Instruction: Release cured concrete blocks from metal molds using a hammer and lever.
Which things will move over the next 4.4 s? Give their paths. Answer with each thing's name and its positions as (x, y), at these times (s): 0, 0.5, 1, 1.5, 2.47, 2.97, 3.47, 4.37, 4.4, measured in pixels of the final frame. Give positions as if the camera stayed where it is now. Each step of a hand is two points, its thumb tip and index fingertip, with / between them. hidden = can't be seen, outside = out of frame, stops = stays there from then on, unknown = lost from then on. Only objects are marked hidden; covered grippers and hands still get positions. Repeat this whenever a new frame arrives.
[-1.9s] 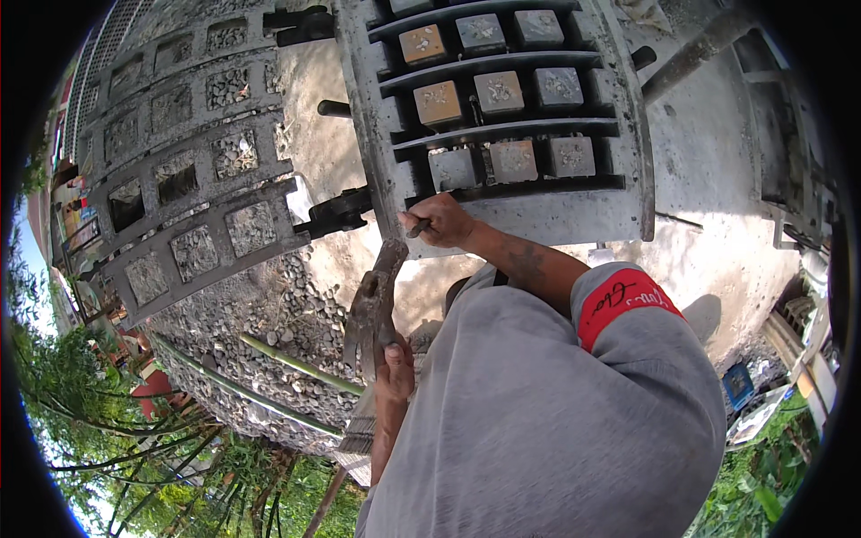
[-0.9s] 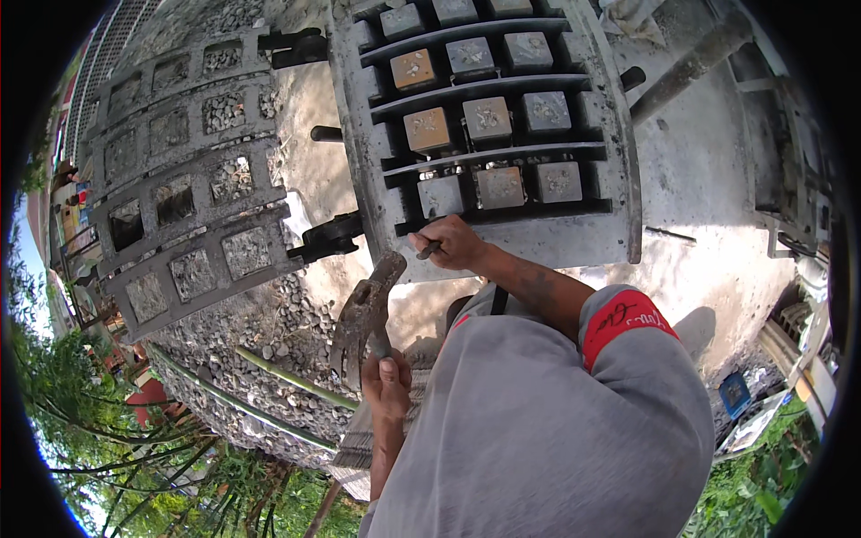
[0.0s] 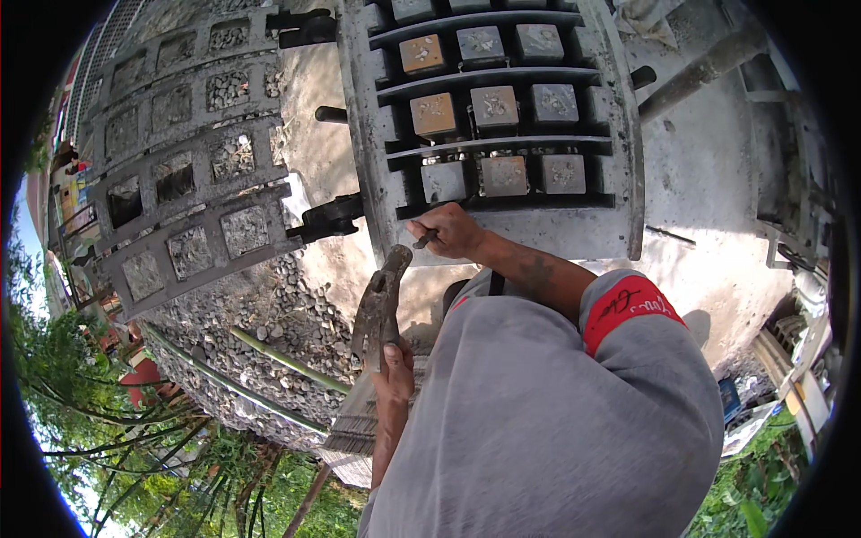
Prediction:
claw hammer: (381, 323) (373, 321) (412, 358) (382, 371) (342, 454) (348, 445) (366, 392) (394, 317) (390, 320)
long metal chisel: (425, 238) (421, 238) (417, 250) (424, 229) hidden hidden (453, 312) (558, 209) (569, 208)
left hand: (386, 338)/(406, 352) (378, 350)/(403, 345) (409, 381)/(411, 375) (384, 395)/(402, 387) (351, 469)/(365, 451) (362, 459)/(366, 449) (377, 408)/(372, 402) (402, 344)/(395, 340) (401, 343)/(393, 339)
right hand: (414, 227)/(433, 234) (407, 230)/(427, 235) (410, 257)/(432, 263) (408, 241)/(435, 245) (417, 334)/(398, 333) (428, 321)/(444, 320) (519, 302)/(488, 282) (658, 178)/(627, 193) (661, 180)/(627, 199)

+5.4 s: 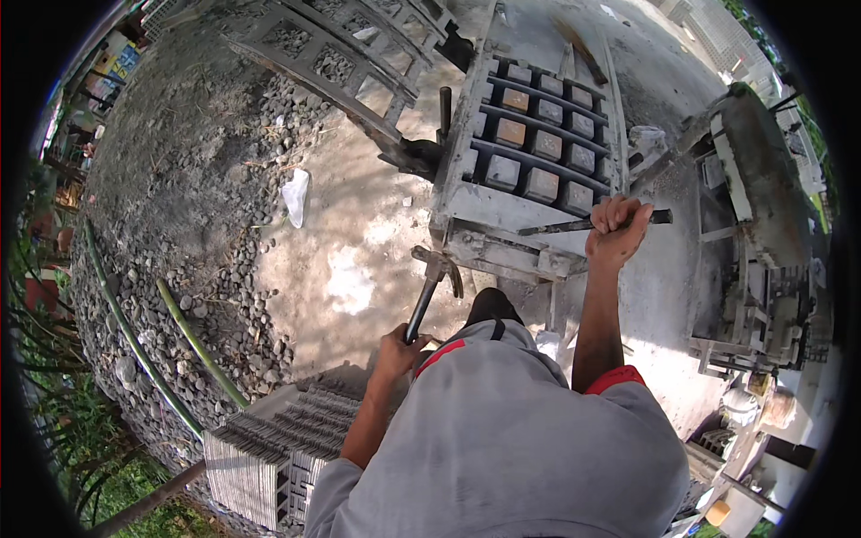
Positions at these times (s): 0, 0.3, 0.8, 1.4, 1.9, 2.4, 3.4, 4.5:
claw hammer: (425, 299) (458, 247) (546, 147) (516, 161) (492, 187) (442, 167) (456, 163) (491, 143)
long metal chisel: (589, 223) (618, 184) (656, 137) (648, 120) (620, 86) (503, 107) (505, 127) (523, 123)
left hand: (428, 337)/(415, 342) (466, 274)/(459, 281) (572, 161)/(557, 173) (519, 169)/(524, 196) (499, 199)/(490, 220) (451, 177)/(443, 202) (468, 172)/(456, 184) (519, 154)/(503, 164)
right hand: (654, 208)/(622, 220) (685, 193)/(648, 188) (683, 138)/(656, 141) (675, 125)/(648, 125) (638, 89)/(612, 95) (497, 111)/(493, 108) (505, 128)/(502, 118) (519, 132)/(516, 120)

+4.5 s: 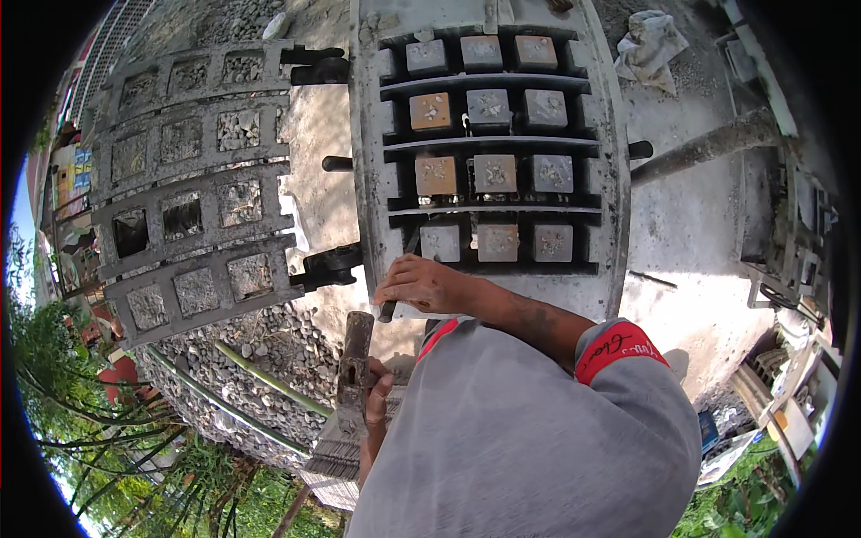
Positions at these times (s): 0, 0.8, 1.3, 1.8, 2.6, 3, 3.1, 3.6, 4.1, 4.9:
claw hammer: (357, 370) (330, 329) (460, 278) hidden (686, 129) hidden hidden hidden (643, 114) (477, 254)
long metal chisel: (400, 276) (596, 184) (746, 320) (672, 351) (643, 388) (633, 398) (627, 397) (628, 404) (616, 387) (636, 328)
left hand: (390, 377)/(384, 375) (376, 336)/(370, 347) (471, 302)/(456, 317) unknown
right hand: (398, 295)/(380, 297) (673, 191)/(630, 174) (783, 274)/(758, 274) (685, 325)/(672, 331) (664, 362)/(653, 363) (645, 381)/(635, 382) (636, 382)/(626, 383) (642, 388)/(632, 387) (633, 366)/(622, 368) (626, 305)/(626, 304)

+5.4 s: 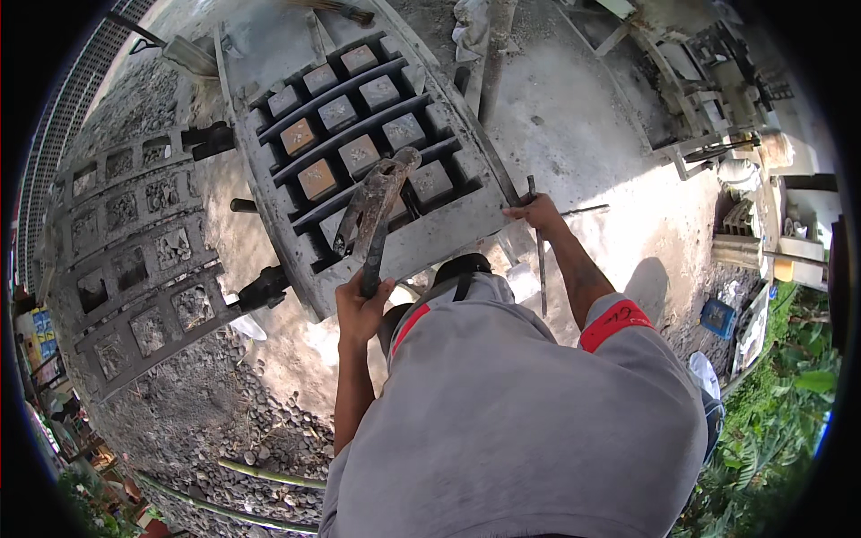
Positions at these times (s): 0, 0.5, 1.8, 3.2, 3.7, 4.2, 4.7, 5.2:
claw hammer: (377, 239) (409, 290) (558, 166) (572, 151) (562, 181) (626, 267) (607, 279) (582, 232)
long metal chisel: (540, 242) (528, 248) (589, 218) (534, 221) (549, 244) (667, 229) (705, 320) (708, 299)
left hand: (390, 282)/(379, 293) (409, 331)/(401, 334) (540, 172)/(535, 161) (585, 143)/(572, 149) (578, 182)/(567, 177) (608, 294)/(619, 260) (614, 289)/(612, 296) (601, 247)/(597, 249)
right hand: (506, 212)/(517, 213) (515, 202)/(521, 215) (584, 207)/(574, 210) (518, 187)/(519, 196) (548, 180)/(547, 192) (659, 215)/(663, 227) (707, 295)/(706, 295) (710, 270)/(709, 272)

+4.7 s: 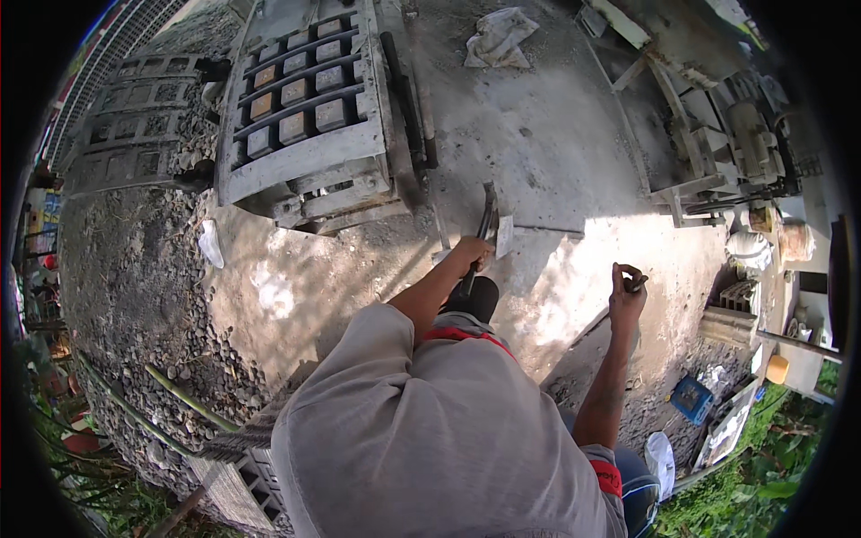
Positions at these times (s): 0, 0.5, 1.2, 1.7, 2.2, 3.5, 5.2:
claw hammer: (482, 231) (420, 142) (447, 180) (466, 188) (506, 191) (439, 185) (452, 174)
long metal chisel: (612, 307) (638, 301) (669, 251) (670, 223) (672, 220) (624, 194) (577, 129)
left hand: (492, 248)/(486, 252) (450, 169)/(444, 169) (476, 196)/(475, 199) (493, 193)/(494, 196) (516, 189)/(514, 192) (465, 192)/(464, 195) (465, 181)/(464, 190)
right hand: (614, 266)/(617, 271) (642, 260)/(642, 265) (658, 227)/(660, 231) (662, 199)/(664, 203) (660, 218)/(661, 222) (608, 193)/(612, 197) (550, 109)/(557, 116)

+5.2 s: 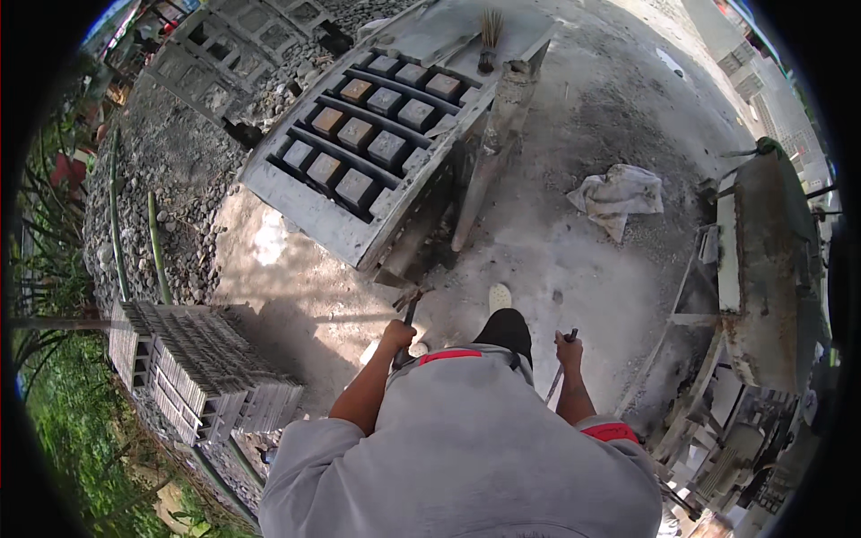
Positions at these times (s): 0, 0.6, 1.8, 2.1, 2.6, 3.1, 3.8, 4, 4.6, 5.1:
claw hammer: (409, 315) (439, 286) (323, 299) (323, 290) (350, 307) (372, 338) (385, 317) (393, 310) (393, 313) (396, 326)
long metal chisel: (561, 366) (603, 297) (391, 269) (386, 269) (389, 271) (413, 291) (421, 286) (425, 281) (417, 280) (418, 290)
left hand: (411, 331)/(407, 335) (447, 287)/(449, 294) (344, 285)/(342, 293) (345, 278)/(341, 287) (367, 302)/(366, 309) (394, 346)/(391, 351) (416, 325)/(395, 327) (423, 322)/(399, 321) (421, 325)/(396, 320) (405, 322)/(409, 322)
right hand: (557, 328)/(558, 338) (584, 269)/(588, 277) (369, 236)/(377, 245) (367, 236)/(374, 241) (371, 238)/(377, 243) (382, 252)/(390, 260) (386, 255)/(394, 265) (389, 252)/(397, 261) (381, 251)/(386, 254) (378, 256)/(383, 255)

